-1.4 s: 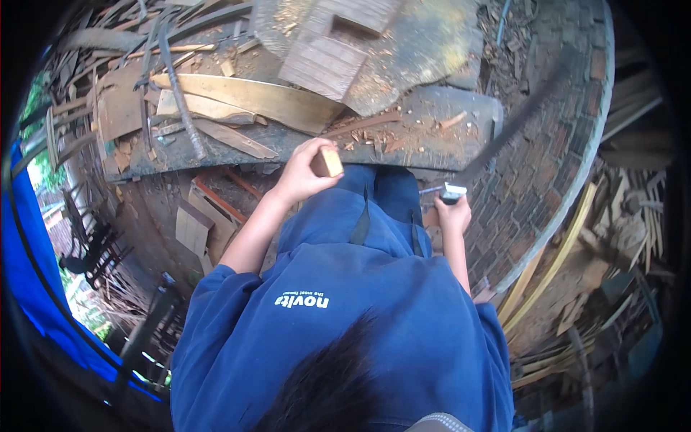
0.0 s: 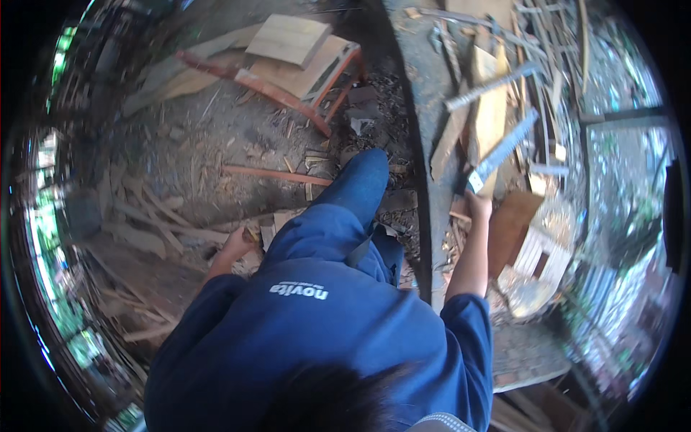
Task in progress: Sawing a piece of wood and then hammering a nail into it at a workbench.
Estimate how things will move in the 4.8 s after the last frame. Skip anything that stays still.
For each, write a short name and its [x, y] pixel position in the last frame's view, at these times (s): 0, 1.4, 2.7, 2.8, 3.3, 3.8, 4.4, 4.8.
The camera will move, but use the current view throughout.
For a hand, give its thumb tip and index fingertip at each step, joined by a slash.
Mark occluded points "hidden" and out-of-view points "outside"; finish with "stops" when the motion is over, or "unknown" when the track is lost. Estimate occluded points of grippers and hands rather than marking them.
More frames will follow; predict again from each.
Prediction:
small light wood block: [252, 234] hidden hidden hidden hidden hidden [103, 114] [97, 115]
left hand: [256, 245]/[247, 230] [297, 197]/[299, 200] [200, 187]/[197, 195] [193, 172]/[194, 179] [154, 145]/[155, 152] [119, 128]/[120, 133] [102, 110]/[104, 117] [97, 111]/[99, 117]
right hand: [467, 190]/[474, 197] [254, 28]/[259, 31] [175, 50]/[180, 42] [173, 49]/[178, 45] [175, 42]/[178, 40] [152, 50]/[153, 49] [128, 31]/[131, 29] [113, 57]/[116, 53]

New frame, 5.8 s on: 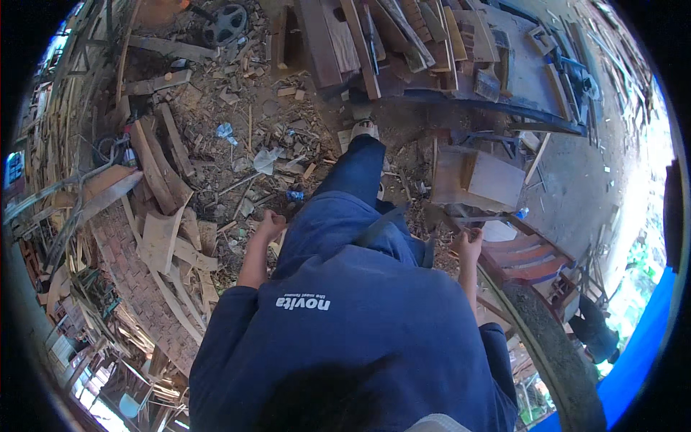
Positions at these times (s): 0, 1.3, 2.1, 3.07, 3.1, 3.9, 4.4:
small light wood block: [279, 229] [303, 93] [301, 126] [502, 59] [504, 59] [512, 94] [547, 93]
small dark wood block: hidden [483, 169] [532, 90] [511, 70] [512, 70] [522, 101] [553, 91]
left hand: [286, 224]/[274, 215] [317, 84]/[294, 82] [317, 117]/[278, 112] [498, 68]/[496, 48] [502, 74]/[501, 50] [529, 105]/[504, 78] [524, 97]/[519, 79]
right hand: [462, 233]/[473, 228] [479, 166]/[489, 159] [522, 95]/[537, 89] [520, 86]/[534, 72] [514, 84]/[528, 69] [507, 114]/[522, 96] [541, 96]/[553, 90]

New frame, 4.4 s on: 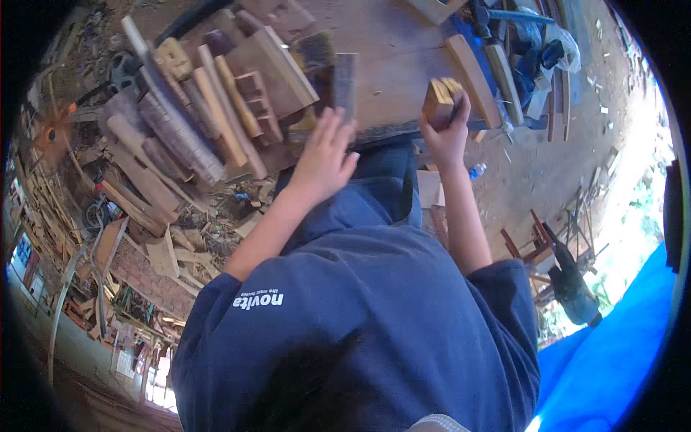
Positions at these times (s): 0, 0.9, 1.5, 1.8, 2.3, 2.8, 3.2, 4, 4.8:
small light wood block: [436, 104] [453, 76] [477, 86] [511, 69] [498, 61] [519, 81] [400, 83] [199, 108] [199, 108]
small dark wood block: [453, 97] [462, 64] [492, 76] [525, 65] [513, 55] [532, 81] [417, 76] [221, 93] [221, 93]
grey weathered wood block: [344, 89] [345, 84] [365, 95] [379, 98] [379, 98] [379, 98] [369, 94] [187, 146] [196, 137]
left hand: [357, 157]/[354, 120] [351, 113]/[331, 74] [365, 119]/[357, 92] [323, 89]/[285, 76] [286, 95]/[252, 95] [276, 102]/[251, 99] [382, 108]/[361, 79] [208, 115]/[182, 112] [296, 59]/[297, 38]
right hand: [419, 117]/[455, 92] [435, 85]/[469, 64] [460, 75]/[494, 65] [506, 64]/[531, 59] [489, 56]/[523, 52] [505, 79]/[535, 76] [408, 84]/[416, 67] [301, 103]/[298, 81] [484, 100]/[500, 97]

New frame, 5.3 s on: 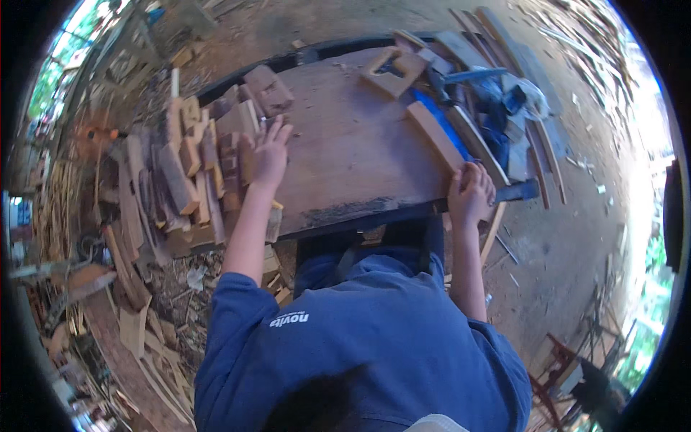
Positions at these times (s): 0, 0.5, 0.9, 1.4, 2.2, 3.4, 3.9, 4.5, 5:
wide yellow paintbrush with pale bristles: [272, 212] [272, 212] [272, 212] [271, 209] [270, 205] [259, 147] stops
left hand: [278, 144]/[287, 127] [289, 150]/[289, 129] [290, 149]/[291, 136] [293, 153]/[293, 145] [293, 224]/[252, 212] [292, 156]/[249, 156] [234, 225]/[211, 223] [229, 211]/[198, 213] [218, 205]/[205, 213]
right hand: [459, 172]/[469, 165] [461, 171]/[473, 162] [461, 170]/[474, 162] [459, 171]/[469, 160] [408, 172]/[411, 159] [410, 171]/[412, 158] unknown

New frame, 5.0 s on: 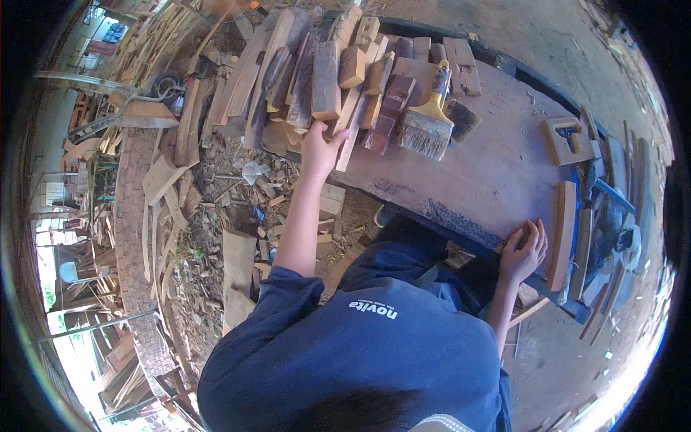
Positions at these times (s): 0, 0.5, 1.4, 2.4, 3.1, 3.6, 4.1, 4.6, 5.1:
wide yellow paintbrush with pale bristles: [430, 117] [430, 117] [430, 117] [430, 117] [436, 101] [434, 117] [451, 117] [505, 146] [505, 146]
yellow paintbrush with dark bristles: [461, 120] [461, 120] [461, 120] [461, 120] hidden hidden hidden [453, 113] [414, 128]
long reddish plank with saw marks: [348, 103] [346, 89] [462, 165] [493, 210] stops
left hand: [347, 131]/[325, 128] [328, 125]/[317, 119] [385, 184]/[391, 166] [446, 204]/[448, 163] [437, 129]/[453, 114] [434, 142]/[441, 138] [438, 142]/[444, 136] [444, 148]/[451, 144] [397, 153]/[400, 153]
right hand: [523, 231]/[532, 223] [522, 231]/[531, 223] [522, 234]/[530, 225] [522, 261]/[540, 252] [524, 271]/[534, 263] [522, 271]/[529, 261] stops

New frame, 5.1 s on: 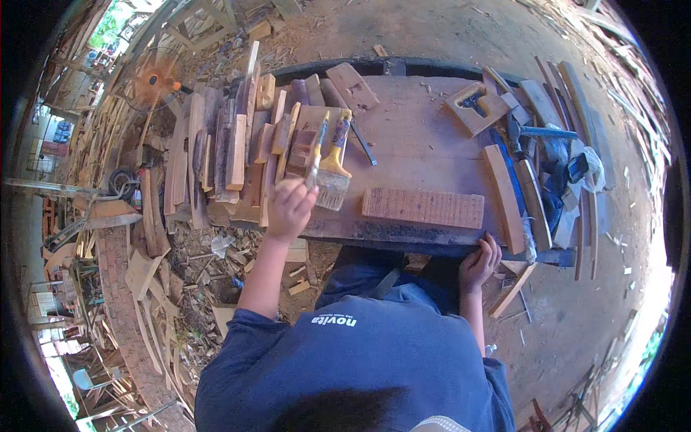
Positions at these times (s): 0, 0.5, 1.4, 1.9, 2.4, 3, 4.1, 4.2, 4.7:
wide yellow paintbrush with pale bristles: [333, 170] [335, 162] [263, 158] [262, 153] [268, 174] stops
yellow paintbrush with dark bristles: [313, 167] [322, 153] [265, 153] [256, 145] [256, 158] stops
left hand: [312, 194]/[313, 192] [333, 181]/[330, 172] [284, 140]/[266, 127] [268, 128]/[250, 119] [75, 229]/[73, 208] [404, 224]/[398, 185] [379, 156]/[360, 139] [379, 157]/[362, 139] [373, 159]/[362, 144]
right hand: [479, 250]/[482, 240] [481, 250]/[482, 241] [482, 247]/[484, 241] [483, 248]/[486, 240] [497, 247]/[500, 239] [500, 240]/[505, 231] [493, 261]/[497, 259] [519, 261]/[521, 259] [555, 230]/[558, 224]

